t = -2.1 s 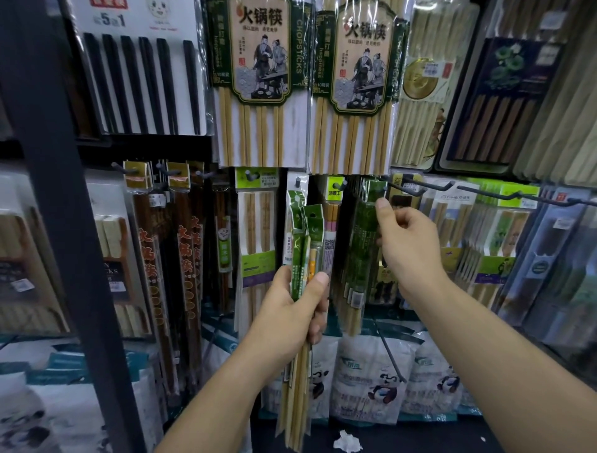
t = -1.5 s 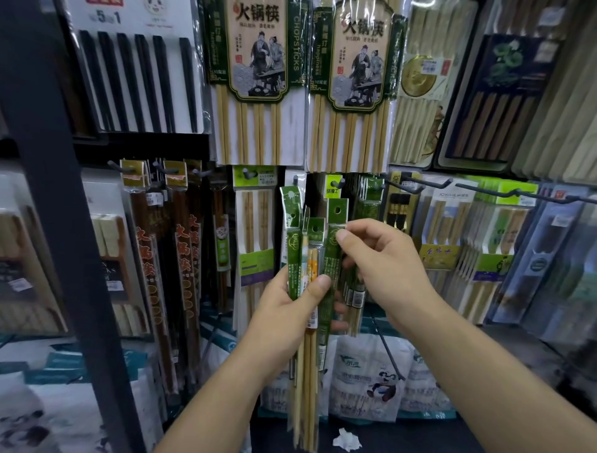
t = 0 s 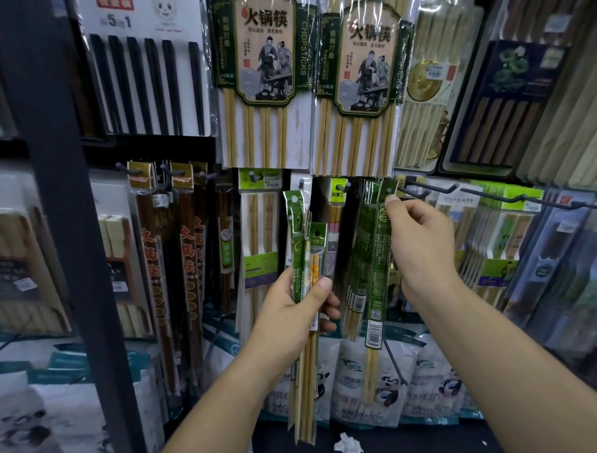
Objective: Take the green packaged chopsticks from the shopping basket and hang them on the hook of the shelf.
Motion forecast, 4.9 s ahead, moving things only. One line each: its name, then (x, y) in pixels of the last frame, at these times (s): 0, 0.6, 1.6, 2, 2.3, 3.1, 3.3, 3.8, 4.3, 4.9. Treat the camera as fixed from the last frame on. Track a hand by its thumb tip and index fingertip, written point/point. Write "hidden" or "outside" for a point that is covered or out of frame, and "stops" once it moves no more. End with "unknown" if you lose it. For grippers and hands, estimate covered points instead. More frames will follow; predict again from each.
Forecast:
green chopstick pack: (378, 288) (374, 266) hidden hidden hidden hidden hidden hidden hidden hidden
green pack of orange-patterned chopsticks: (312, 327) (313, 327) (370, 281) (370, 274) (385, 277) (371, 274) (367, 273) (367, 273) hidden hidden
green pack of blue-patterned chopsticks: hidden hidden (309, 320) (309, 321) (312, 324) (359, 295) (381, 290) (383, 284) (370, 277) (370, 277)
green chopstick pack: hidden hidden hidden hidden (310, 282) (314, 302) (318, 306) (317, 306) (328, 302) (343, 300)
green chopstick pack: (299, 313) (298, 313) (301, 313) (302, 315) (305, 315) (302, 313) (305, 315) (303, 315) (313, 316) (314, 319)
left hand: (325, 278)/(304, 268) (328, 280)/(327, 281) (332, 276)/(322, 279) (321, 277)/(316, 263) (329, 273)/(321, 271) (317, 271)/(331, 287) (321, 272)/(332, 286) (324, 274)/(334, 284) (339, 283)/(356, 284) (336, 277)/(354, 274)
right hand: (394, 194)/(397, 229) (386, 199)/(386, 227) (392, 193)/(380, 206) (392, 193)/(380, 216) (386, 200)/(384, 214) (390, 198)/(372, 219) (396, 190)/(389, 218) (391, 194)/(380, 216) (371, 208)/(362, 221) (374, 206)/(364, 222)

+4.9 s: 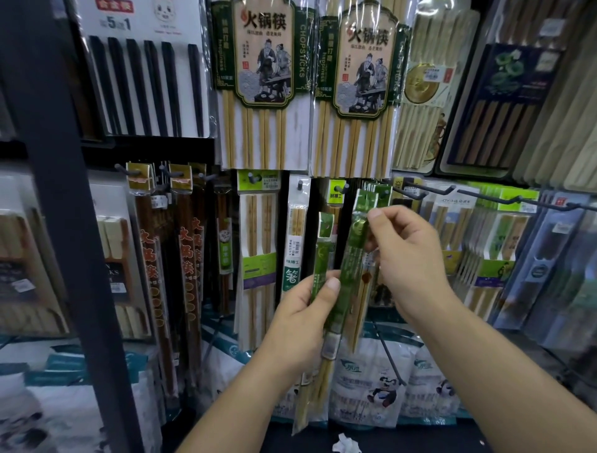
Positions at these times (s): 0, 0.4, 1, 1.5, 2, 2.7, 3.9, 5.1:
green chopstick pack: (341, 301) (372, 285) (365, 272) hidden hidden hidden hidden hidden
green chopstick pack: (312, 319) (308, 322) (318, 328) (365, 302) (377, 286) (367, 271) (355, 253) hidden
left hand: (334, 277)/(352, 274) (325, 280)/(346, 283) (326, 279)/(330, 293) (369, 274)/(373, 271) (378, 262)/(377, 257) (381, 208)/(352, 194) (363, 204)/(345, 201) outside
right hand: (372, 208)/(362, 223) (393, 200)/(384, 221) (386, 212)/(382, 233) (389, 205)/(383, 225) (392, 190)/(388, 217) (387, 231)/(372, 212) (366, 218)/(352, 214) outside

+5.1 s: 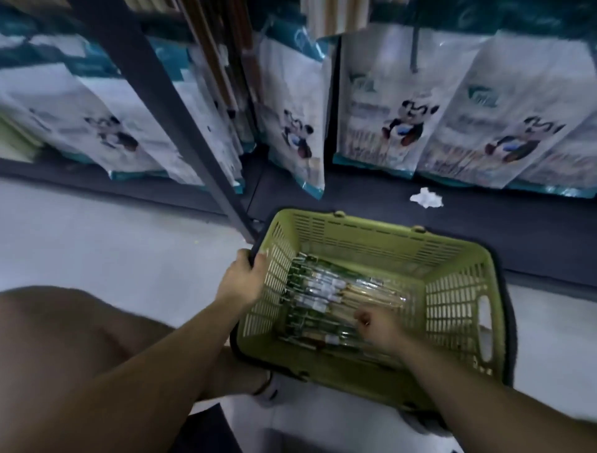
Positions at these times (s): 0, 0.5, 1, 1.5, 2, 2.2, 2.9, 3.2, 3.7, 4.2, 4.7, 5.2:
bunch of green chopstick packs: hidden hidden hidden (337, 295) (253, 270) (250, 279) (255, 277) (255, 277) (270, 294) (277, 287) (256, 277) (258, 275)
green pack of red-patterned chopsticks: hidden hidden hidden hidden hidden hidden (334, 343) (340, 345) (319, 319) (291, 284) (262, 276) (264, 274)
left hand: (263, 251)/(258, 262) (265, 254)/(260, 266) (266, 255)/(261, 262) (274, 260)/(261, 245) (252, 235)/(256, 245) (266, 246)/(261, 256) (276, 248)/(269, 255) (276, 247)/(267, 256) (298, 252)/(287, 259) (289, 251)/(286, 252) (267, 250)/(264, 247) (269, 248)/(266, 244)
right hand: (357, 326)/(354, 328) (339, 348)/(337, 336) (337, 351)/(336, 342) (321, 284)/(320, 289) (300, 307)/(302, 305) (329, 344)/(334, 342) (332, 350)/(331, 345) (343, 360)/(338, 346) (326, 301)/(321, 284) (286, 292)/(296, 247) (338, 347)/(336, 329) (342, 356)/(341, 349)

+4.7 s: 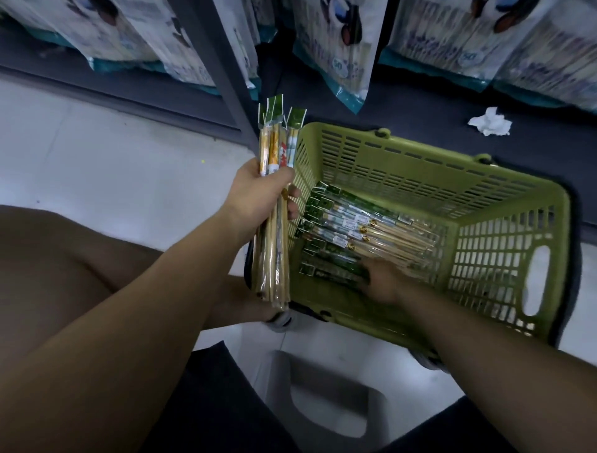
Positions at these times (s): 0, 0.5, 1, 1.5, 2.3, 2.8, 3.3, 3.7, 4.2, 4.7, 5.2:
bunch of green chopstick packs: (275, 205) (277, 203) (278, 202) (340, 187) hidden hidden hidden hidden hidden hidden hidden
green pack of orange-patterned chopsticks: hidden hidden (347, 282) (385, 179) hidden hidden hidden hidden hidden hidden hidden
green pack of red-patterned chopsticks: (282, 205) (284, 203) (285, 204) (335, 158) hidden hidden hidden hidden hidden hidden hidden
left hand: (290, 174)/(285, 170) (293, 171)/(288, 167) (294, 170)/(291, 165) (384, 151)/(373, 150) unknown
right hand: (355, 285)/(354, 267) (357, 294)/(356, 286) (351, 285)/(348, 281) (376, 173)/(372, 165) unknown

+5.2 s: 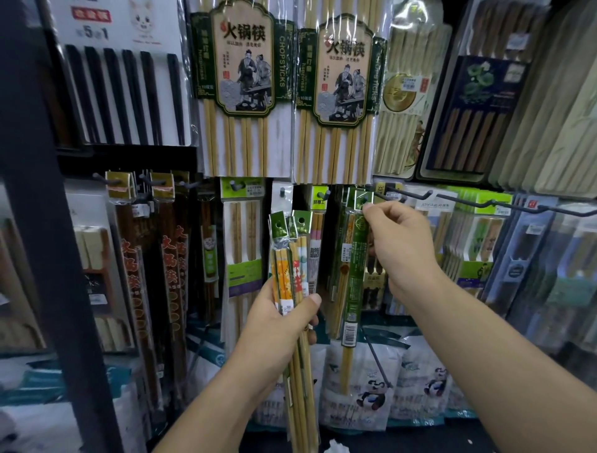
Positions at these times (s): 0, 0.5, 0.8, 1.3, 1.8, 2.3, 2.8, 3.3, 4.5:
green chopstick pack: (354, 291) (346, 265) (343, 287) hidden hidden hidden hidden hidden hidden
green pack of blue-patterned chopsticks: (307, 322) (309, 324) (318, 325) (351, 288) (351, 282) (339, 267) (349, 283) hidden hidden
green chopstick pack: hidden hidden hidden hidden hidden (305, 324) (321, 303) (349, 280) (346, 279)
green pack of orange-patterned chopsticks: hidden hidden hidden hidden hidden hidden hidden (289, 326) (308, 318)
left hand: (318, 294)/(307, 291) (321, 297)/(314, 291) (330, 304)/(322, 292) (304, 287)/(302, 291) (312, 299)/(314, 295) (313, 299)/(318, 284) (309, 292)/(311, 282) (306, 297)/(316, 284) (313, 293)/(314, 286)
right hand: (368, 204)/(362, 221) (357, 219)/(355, 233) (328, 232)/(323, 250) (375, 198)/(364, 218) (369, 203)/(359, 221) (356, 214)/(357, 240) (346, 219)/(335, 237) (374, 198)/(366, 221) (338, 234)/(326, 251)

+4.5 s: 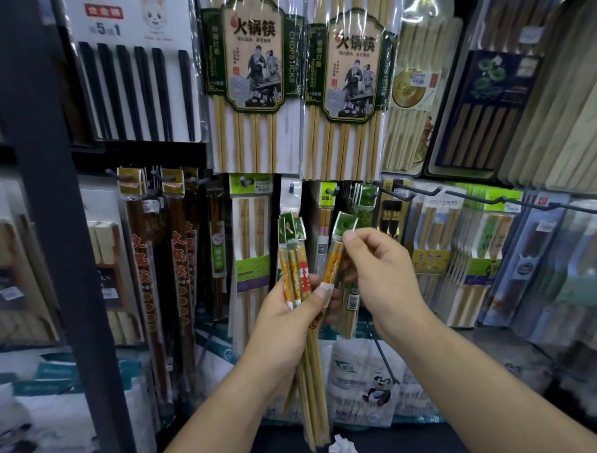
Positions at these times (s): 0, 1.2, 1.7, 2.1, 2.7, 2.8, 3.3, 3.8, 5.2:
bunch of green chopstick packs: (301, 329) (301, 337) (303, 338) (296, 341) (294, 339) (293, 340) (293, 339) (290, 341) (292, 334)
green pack of orange-patterned chopsticks: (317, 313) (356, 265) (354, 272) (354, 272) (354, 272) (354, 272) (354, 272) hidden hidden
green pack of red-patterned chopsticks: (311, 322) (313, 328) (329, 327) (366, 290) (369, 282) (365, 279) (367, 280) (366, 278) hidden
green chopstick pack: hidden hidden (316, 336) (311, 339) (309, 334) (309, 339) (308, 336) (309, 339) (361, 279)
left hand: (322, 289)/(323, 282) (330, 292)/(321, 285) (328, 288)/(329, 278) (312, 283)/(315, 286) (312, 281)/(316, 286) (312, 282)/(317, 289) (313, 284)/(318, 290) (316, 283)/(319, 284) (319, 283)/(322, 284)
right hand: (347, 231)/(335, 247) (366, 212)/(363, 233) (339, 229)/(334, 237) (375, 196)/(368, 208) (378, 199)/(371, 208) (380, 197)/(374, 206) (379, 195)/(374, 208) (372, 198)/(368, 208) (383, 198)/(376, 217)

